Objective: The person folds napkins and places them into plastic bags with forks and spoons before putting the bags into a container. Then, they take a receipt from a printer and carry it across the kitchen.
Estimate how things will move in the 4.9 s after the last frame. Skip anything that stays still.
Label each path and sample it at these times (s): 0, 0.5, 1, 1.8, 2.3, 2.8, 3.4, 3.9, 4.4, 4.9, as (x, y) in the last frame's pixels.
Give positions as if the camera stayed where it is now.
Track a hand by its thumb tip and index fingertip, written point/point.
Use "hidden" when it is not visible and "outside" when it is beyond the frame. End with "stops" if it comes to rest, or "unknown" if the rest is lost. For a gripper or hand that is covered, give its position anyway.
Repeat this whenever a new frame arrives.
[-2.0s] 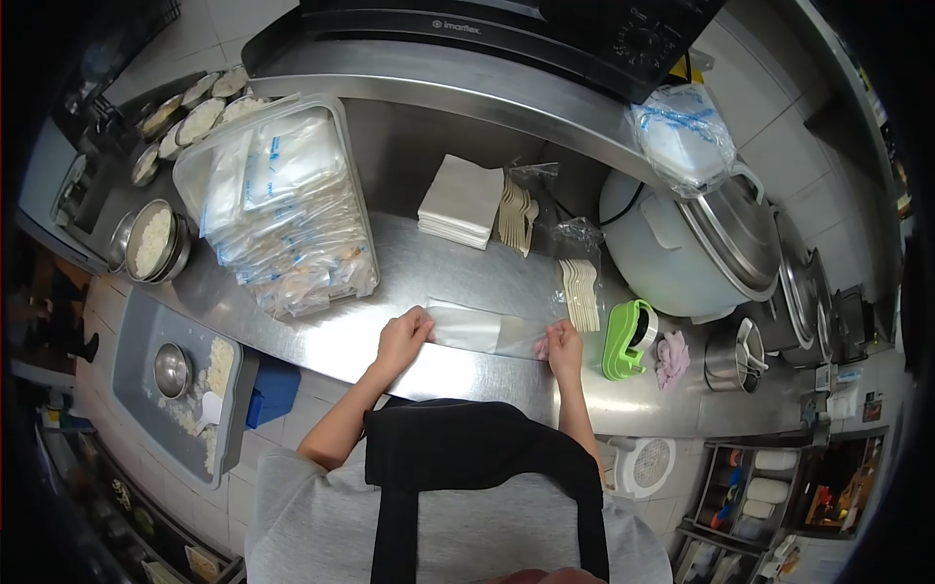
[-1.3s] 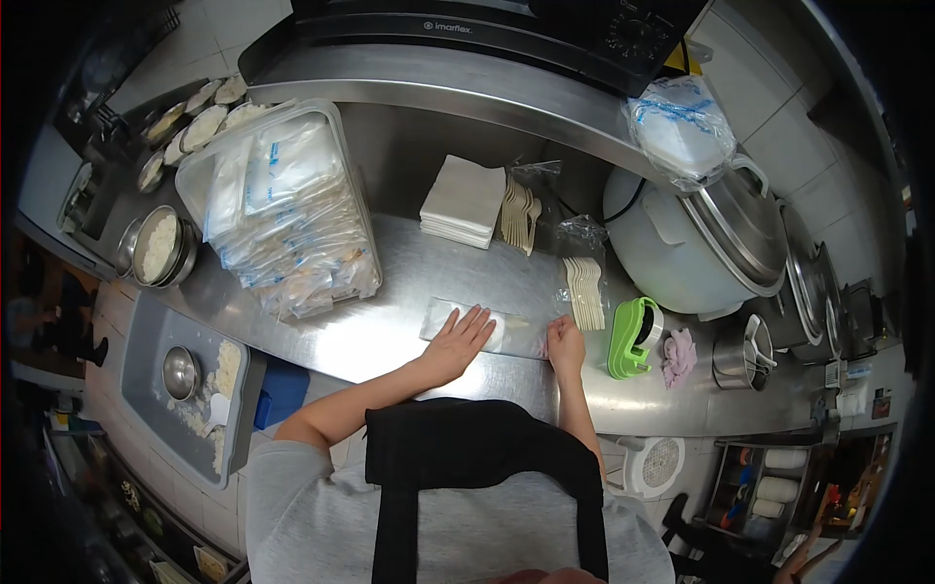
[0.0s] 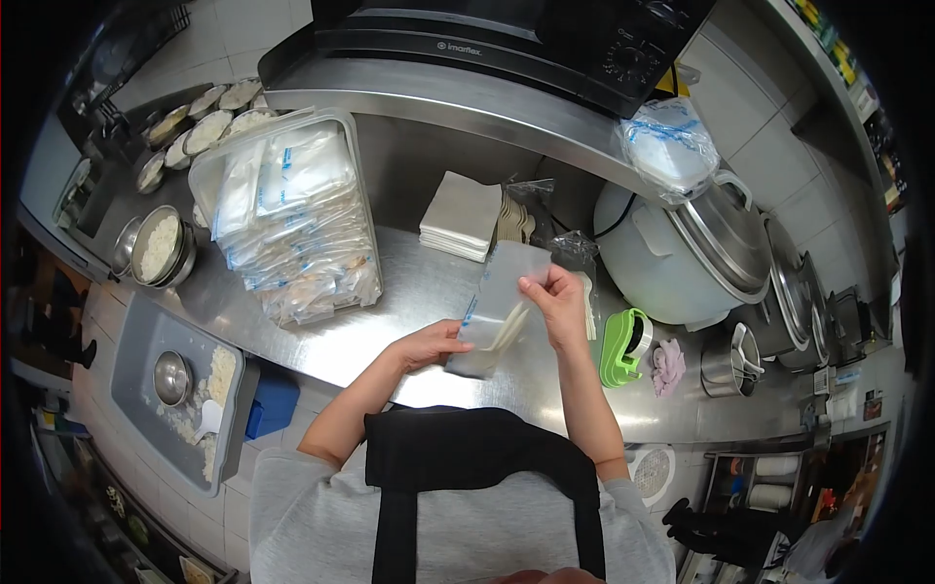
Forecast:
clear plastic bag with napkin and cutlery: (498, 308) (494, 327) (489, 329) (511, 295) (492, 330) (488, 324) (489, 323) (495, 322) (475, 325) (474, 339)
left hand: (471, 335)/(486, 330) (486, 325)/(493, 334) (480, 328)/(489, 338) (499, 301)/(506, 290) (485, 344)/(477, 342) (470, 332)/(490, 342) (472, 309)/(504, 320) (490, 326)/(502, 331) (463, 323)/(476, 332) (462, 333)/(470, 345)
right hand: (519, 275)/(521, 273) (566, 254)/(563, 253) (542, 278)/(546, 277) (528, 305)/(528, 299) (508, 346)/(508, 353) (515, 323)/(513, 332) (513, 332)/(510, 339) (514, 333)/(512, 340) (651, 358)/(650, 360) (634, 361)/(632, 360)

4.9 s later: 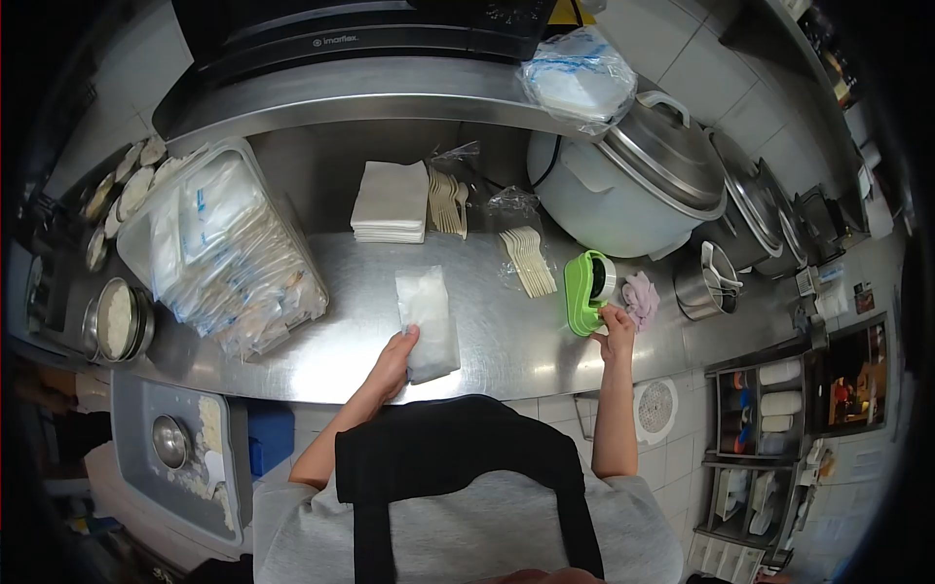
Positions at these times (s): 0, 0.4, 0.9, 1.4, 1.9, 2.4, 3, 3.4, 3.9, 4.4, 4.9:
clear plastic bag with napkin and cutlery: (428, 323) (434, 333) (425, 328) (412, 340) (385, 368) (275, 346) (164, 239) (184, 224) (197, 221) (194, 218) hidden
left hand: (413, 321)/(427, 329) (417, 328)/(429, 333) (413, 325)/(432, 333) (406, 331)/(425, 333) (376, 349)/(399, 342) (271, 357)/(284, 326) (133, 394)/(125, 346) (167, 211)/(167, 193) (196, 222)/(190, 207) (199, 221)/(188, 208) (212, 201)/(206, 184)
right hand: (602, 304)/(599, 303) (603, 318)/(607, 313) (611, 334)/(608, 333) (434, 319)/(431, 269) (386, 348)/(379, 287) (336, 354)/(349, 371) (190, 204)/(197, 209) (180, 206)/(182, 179) (204, 219)/(201, 191) (200, 217)/(198, 187) (204, 196)/(214, 183)

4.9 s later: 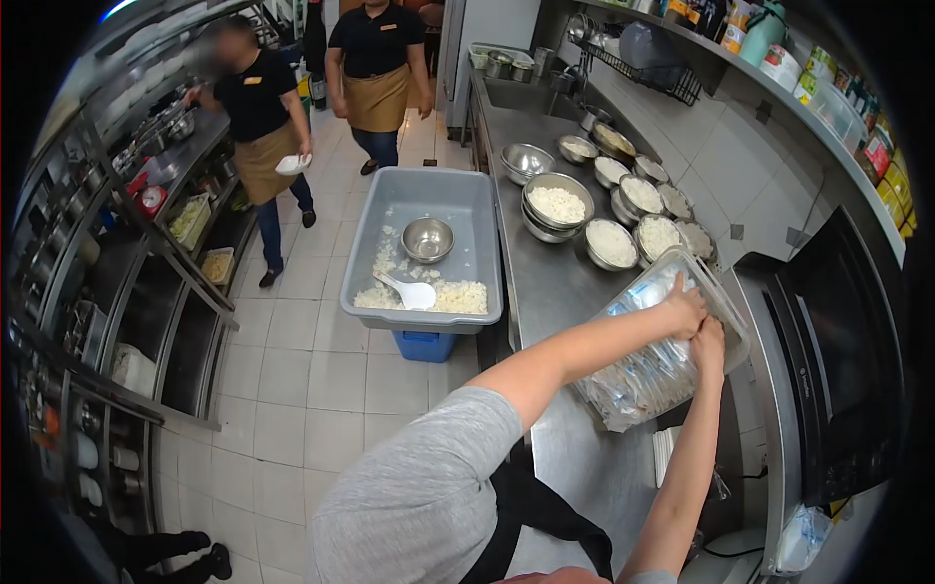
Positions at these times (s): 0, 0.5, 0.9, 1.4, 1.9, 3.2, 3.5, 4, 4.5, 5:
clear plastic bag with napkin and cutlery: hidden hidden hidden (690, 329) (681, 330) (719, 357) stops
left hand: (695, 322)/(702, 309) (690, 329)/(697, 317) (688, 329)/(698, 314) (703, 310)/(712, 296) (689, 316)/(696, 306) (690, 458)/(708, 451) (746, 522)/(764, 520) (786, 540)/(804, 537) (796, 546)/(809, 546) (795, 547)/(806, 543)
right hand: (698, 314)/(702, 316) (690, 325)/(699, 319) (686, 329)/(698, 321) (704, 316)/(713, 310) (685, 320)/(699, 313) outside outside (791, 548)/(801, 543) (797, 548)/(805, 550) (794, 558)/(801, 557)

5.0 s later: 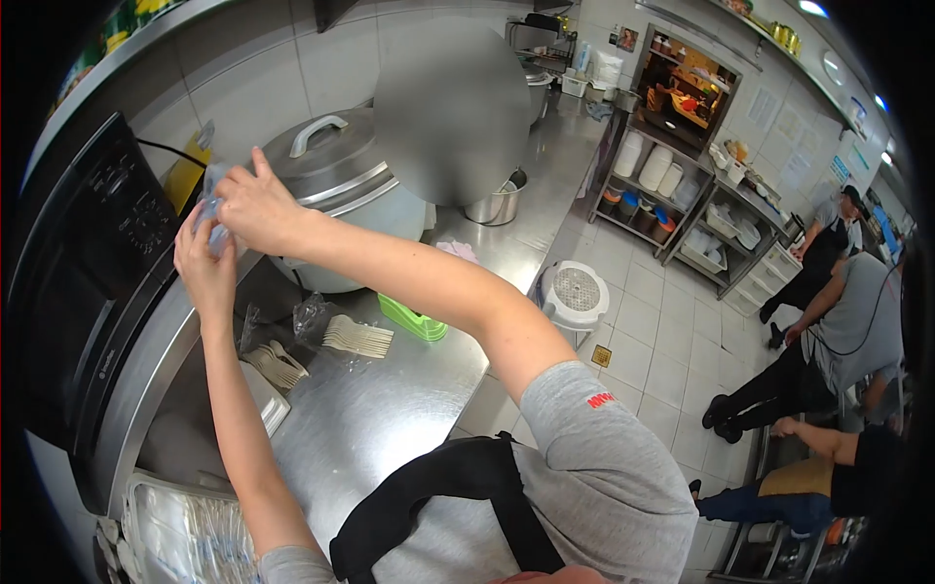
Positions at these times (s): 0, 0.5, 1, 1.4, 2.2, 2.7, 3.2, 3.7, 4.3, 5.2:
empty clear plastic bag: hidden hidden (239, 215) (240, 224) (441, 392) (406, 407) (339, 434) (360, 356) (360, 423) (350, 454)
left hand: (227, 231)/(217, 218) (222, 238)/(215, 227) (234, 235)/(225, 210) (212, 242)/(212, 221) (260, 306)/(236, 289) (374, 378)/(383, 384) (316, 426)/(288, 418) (337, 444)/(304, 423) (370, 442)/(311, 401) (339, 426)/(338, 425)
right hand: (235, 223)/(231, 210) (234, 235)/(223, 228) (263, 229)/(265, 212) (282, 233)/(286, 223) (481, 335)/(485, 340) (414, 332)/(413, 338) (355, 432)/(363, 422) (379, 318)/(377, 317) (384, 402)/(373, 402) (441, 262)/(440, 255)

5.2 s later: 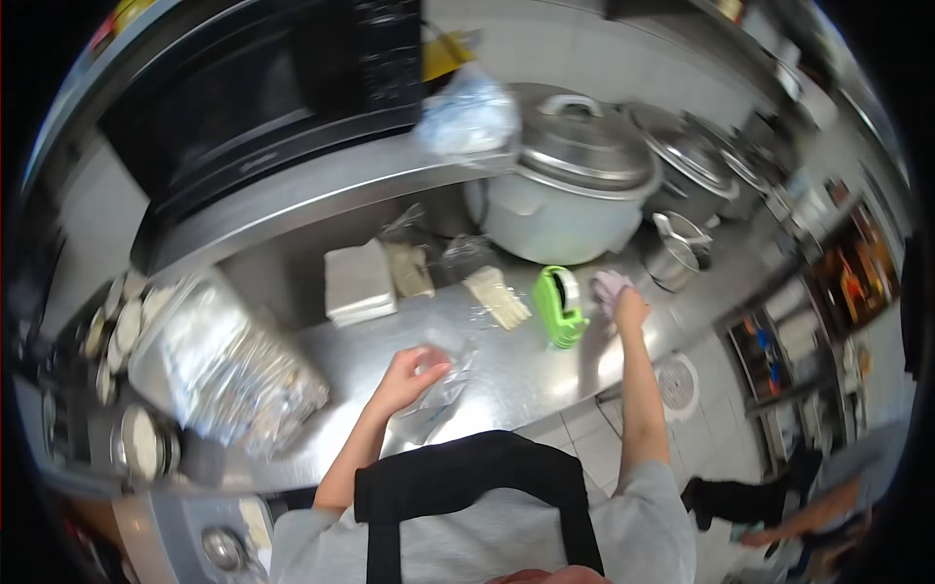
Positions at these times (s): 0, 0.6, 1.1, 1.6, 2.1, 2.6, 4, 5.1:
empty clear plastic bag: (435, 391) (416, 365) (411, 386) (429, 392) (406, 318) (423, 341) (442, 351) (442, 351)
cream plastic spoon: hidden (413, 272) (413, 272) (413, 272) (413, 272) (413, 272) (428, 264) (434, 270)
left hand: (447, 364)/(445, 361) (401, 344)/(395, 348) (412, 352)/(392, 333) (410, 343)/(419, 335) (351, 322)/(365, 304) (405, 387)/(416, 357) (398, 386)/(407, 367) (386, 400)/(392, 383)
right hand: (606, 287)/(609, 281) (462, 343)/(467, 344) (422, 357)/(436, 356) (436, 346)/(447, 340) (457, 293)/(447, 274) (460, 360)/(449, 338) (437, 284)/(444, 280) (368, 289)/(369, 288)

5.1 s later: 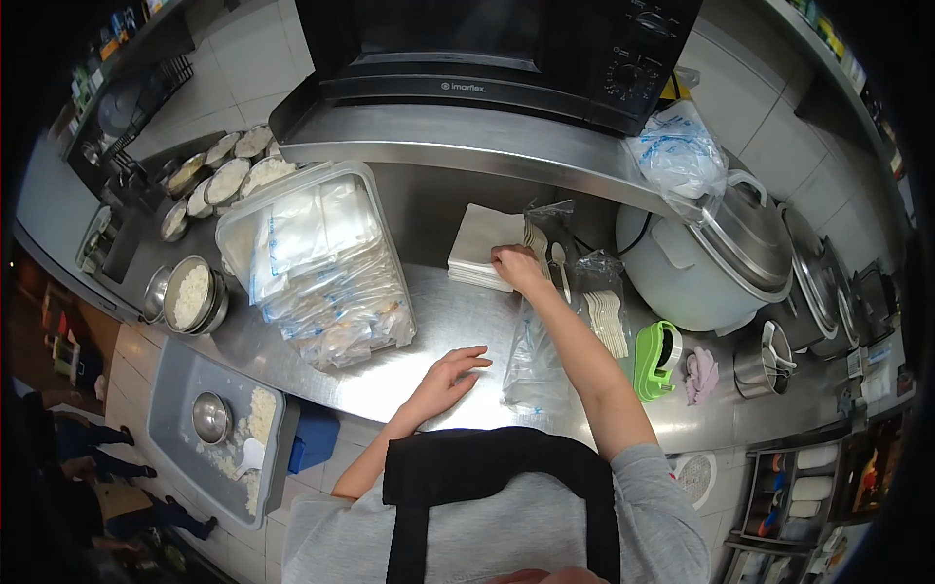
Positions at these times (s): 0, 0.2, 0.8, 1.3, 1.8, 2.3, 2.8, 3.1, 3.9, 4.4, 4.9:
white paper napkin: (486, 237) (489, 238) (498, 345) (553, 382) (582, 417) (635, 489) (628, 437) (683, 486) hidden hidden hidden
left hand: (475, 373)/(489, 360) (471, 374)/(485, 361) (462, 312)/(491, 317) (521, 354)/(544, 369) (569, 404)/(568, 407) (607, 482)/(606, 476) (590, 419)/(614, 383) (727, 449)/(763, 437) (787, 531)/(793, 532) (863, 416)/(870, 403) (900, 311)/(896, 297)
right hand: (499, 258)/(499, 257) (500, 258)/(499, 256) (514, 377)/(519, 370) (569, 379)/(576, 380) (593, 417)/(601, 421) (634, 492)/(646, 482) outside/(674, 583) (699, 576)/(702, 572) outside (820, 502)/(820, 502) (852, 473)/(852, 473)

